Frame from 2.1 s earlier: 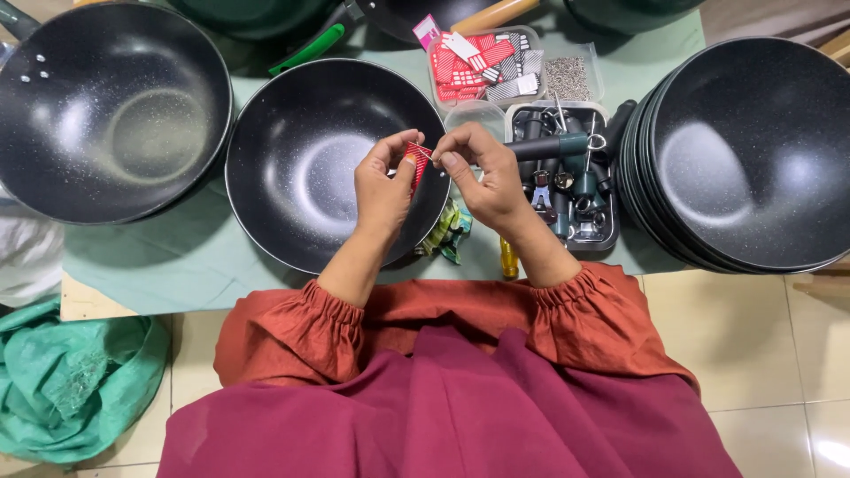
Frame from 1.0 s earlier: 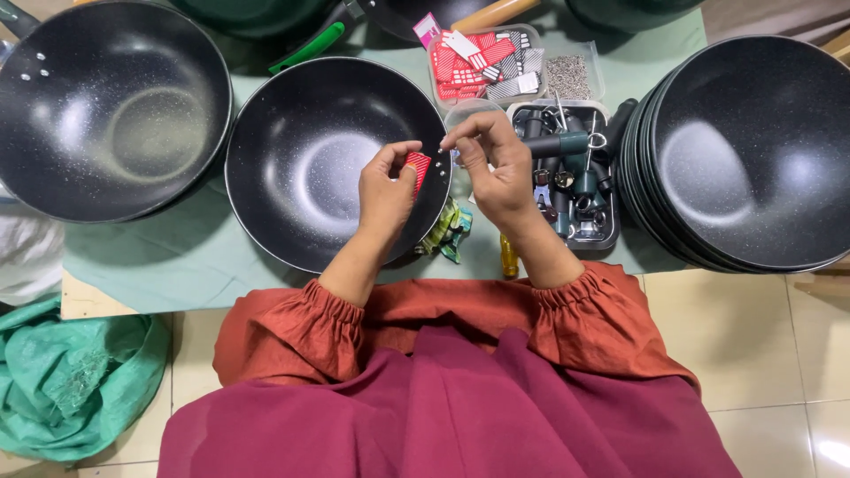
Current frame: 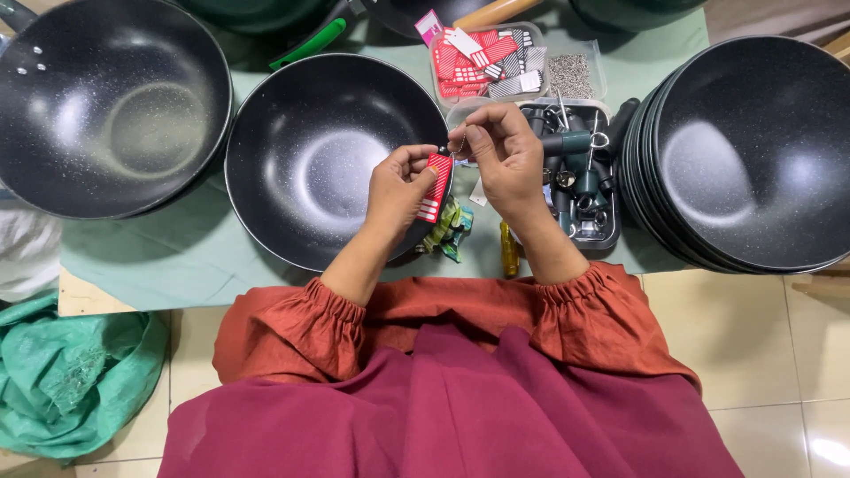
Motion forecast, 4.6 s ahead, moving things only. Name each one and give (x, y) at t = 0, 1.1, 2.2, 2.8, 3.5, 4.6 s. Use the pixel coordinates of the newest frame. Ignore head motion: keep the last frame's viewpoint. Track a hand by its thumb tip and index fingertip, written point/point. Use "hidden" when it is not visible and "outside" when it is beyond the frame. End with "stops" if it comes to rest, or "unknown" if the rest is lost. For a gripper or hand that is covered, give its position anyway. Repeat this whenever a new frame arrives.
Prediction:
right hand: (470, 124)/(470, 120) (465, 125)/(463, 122) (465, 125)/(463, 122) (455, 130)/(452, 128) (460, 139)/(457, 133) (458, 143)/(457, 139)

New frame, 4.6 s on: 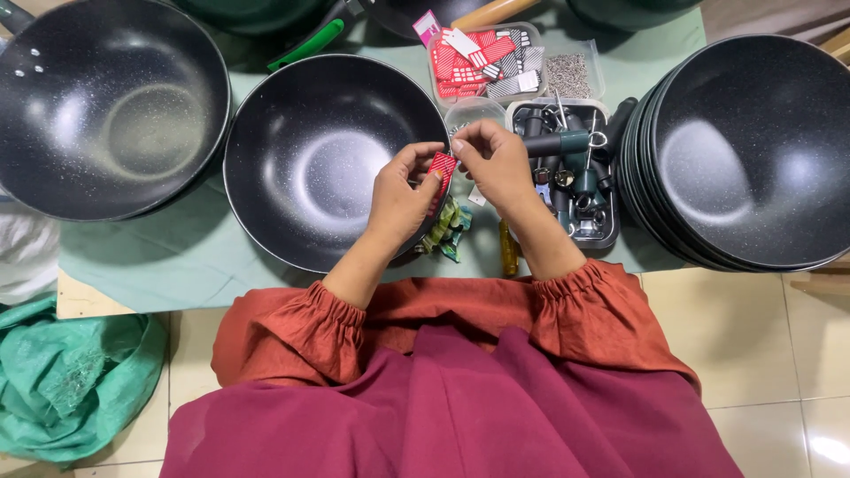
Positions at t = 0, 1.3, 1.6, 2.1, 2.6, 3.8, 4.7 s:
red and white patterned tag: (441, 173) (438, 196) (439, 192) (444, 176) (451, 183) (443, 191) hidden
left hand: (437, 177)/(443, 149) (444, 170)/(445, 165) (447, 172)/(444, 167) (441, 165)/(443, 159) (431, 154)/(429, 146) (432, 160)/(434, 153) (503, 161)/(509, 157)
right hand: (457, 143)/(455, 139) (439, 144)/(446, 140) (439, 144)/(452, 145) (436, 143)/(447, 144) (438, 145)/(451, 146) (442, 160)/(442, 151) (513, 169)/(511, 161)

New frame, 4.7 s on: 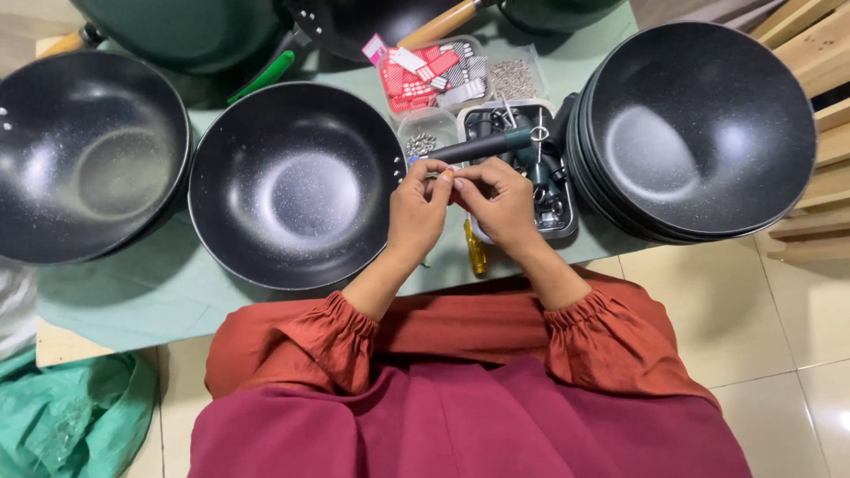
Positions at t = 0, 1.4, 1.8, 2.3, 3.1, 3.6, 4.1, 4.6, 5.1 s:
left hand: (447, 177)/(452, 172) (528, 127)/(528, 131) (529, 131)/(525, 131) (529, 120)/(527, 120) (521, 128)/(530, 130) (520, 132)/(526, 131) (526, 128)/(533, 125) stops
right hand: (457, 183)/(453, 176) (533, 141)/(529, 140) (534, 140)/(530, 139) (532, 133)/(534, 137) (533, 130)/(534, 131) (532, 128)/(534, 130) (532, 132)/(536, 126) (538, 125)/(553, 120) (535, 128)/(540, 123)

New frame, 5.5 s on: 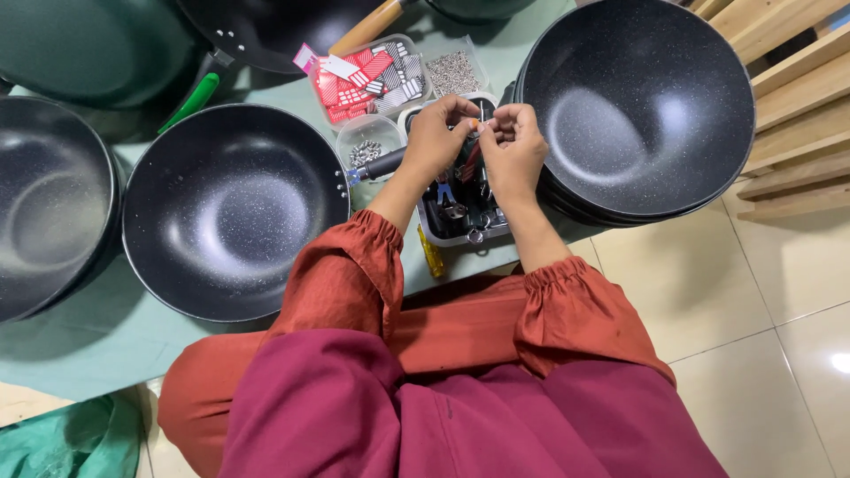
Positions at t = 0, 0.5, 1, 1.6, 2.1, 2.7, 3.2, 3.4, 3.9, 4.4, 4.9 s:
left hand: (471, 123)/(478, 113) (474, 125)/(479, 119) (472, 124)/(478, 121) (474, 127)/(482, 121) (472, 124)/(479, 123) (467, 125)/(480, 118) (471, 127)/(476, 106) (467, 131)/(472, 99) stops
right hand: (483, 126)/(495, 117) (481, 131)/(481, 124) (482, 131)/(480, 124) (488, 129)/(490, 114) (480, 136)/(483, 125) (484, 131)/(485, 131) (487, 130)/(485, 130) (485, 132)/(483, 134) stops

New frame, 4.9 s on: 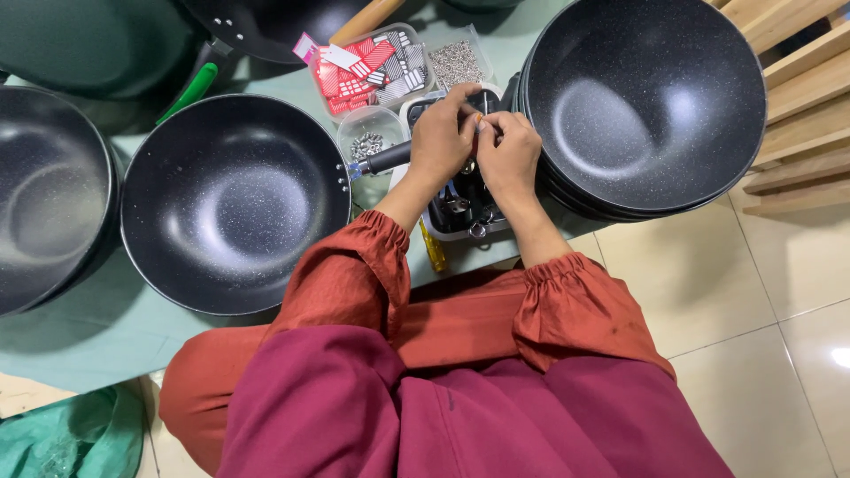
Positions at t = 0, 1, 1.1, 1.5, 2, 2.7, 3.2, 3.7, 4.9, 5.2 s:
green and yellow patterned cloth: hidden hidden hidden hidden hidden (381, 252) (369, 234) (352, 208) (346, 208) (306, 183)
black speckled wok with dark handle: (236, 204) (236, 204) (236, 204) (236, 204) (236, 204) (236, 204) (236, 204) (236, 204) (277, 210) (281, 218)
left hand: (472, 122)/(476, 88) (467, 119)/(469, 85) (467, 118)/(470, 84) (464, 118)/(470, 77) (459, 110)/(470, 92) (355, 212)/(354, 196) (368, 250)/(372, 233) (372, 237)/(323, 178) (370, 231)/(374, 197) (349, 200)/(341, 167)
right hand: (485, 127)/(484, 129) (486, 126)/(483, 129) (487, 126)/(483, 129) (486, 127)/(480, 130) (486, 122)/(484, 127) (393, 232)/(400, 214) (369, 221)/(388, 222) (367, 209)/(351, 190) (418, 176)/(403, 158) (419, 180)/(404, 162)

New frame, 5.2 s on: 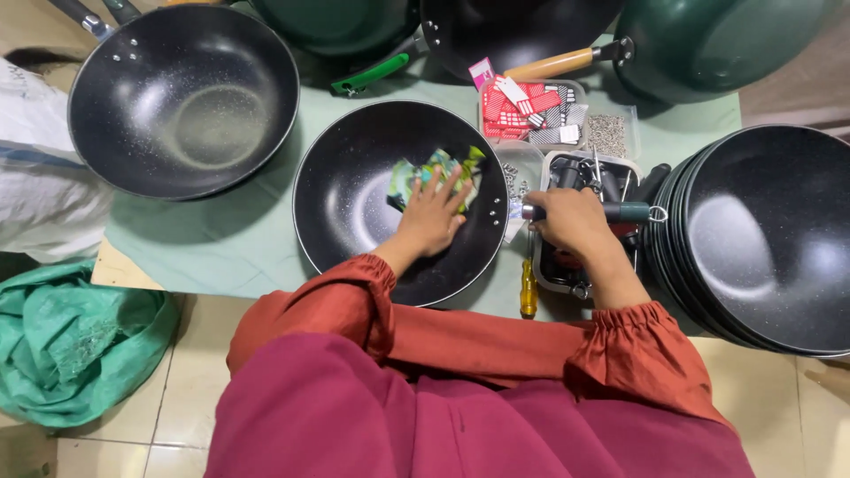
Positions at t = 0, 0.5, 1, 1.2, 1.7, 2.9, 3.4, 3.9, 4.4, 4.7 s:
green and yellow patterned cloth: (434, 183) (377, 199) (441, 215) (429, 180) (360, 190) (387, 159) (370, 237) (467, 201) (406, 116) (360, 128)
left hand: (464, 215)/(469, 184) (405, 221)/(404, 189) (463, 240)/(472, 207) (457, 201)/(459, 166) (397, 212)/(390, 176) (416, 169)/(407, 136) (404, 255)/(392, 221) (491, 225)/(496, 188) (434, 140)/(432, 100) (358, 147)/(365, 100)

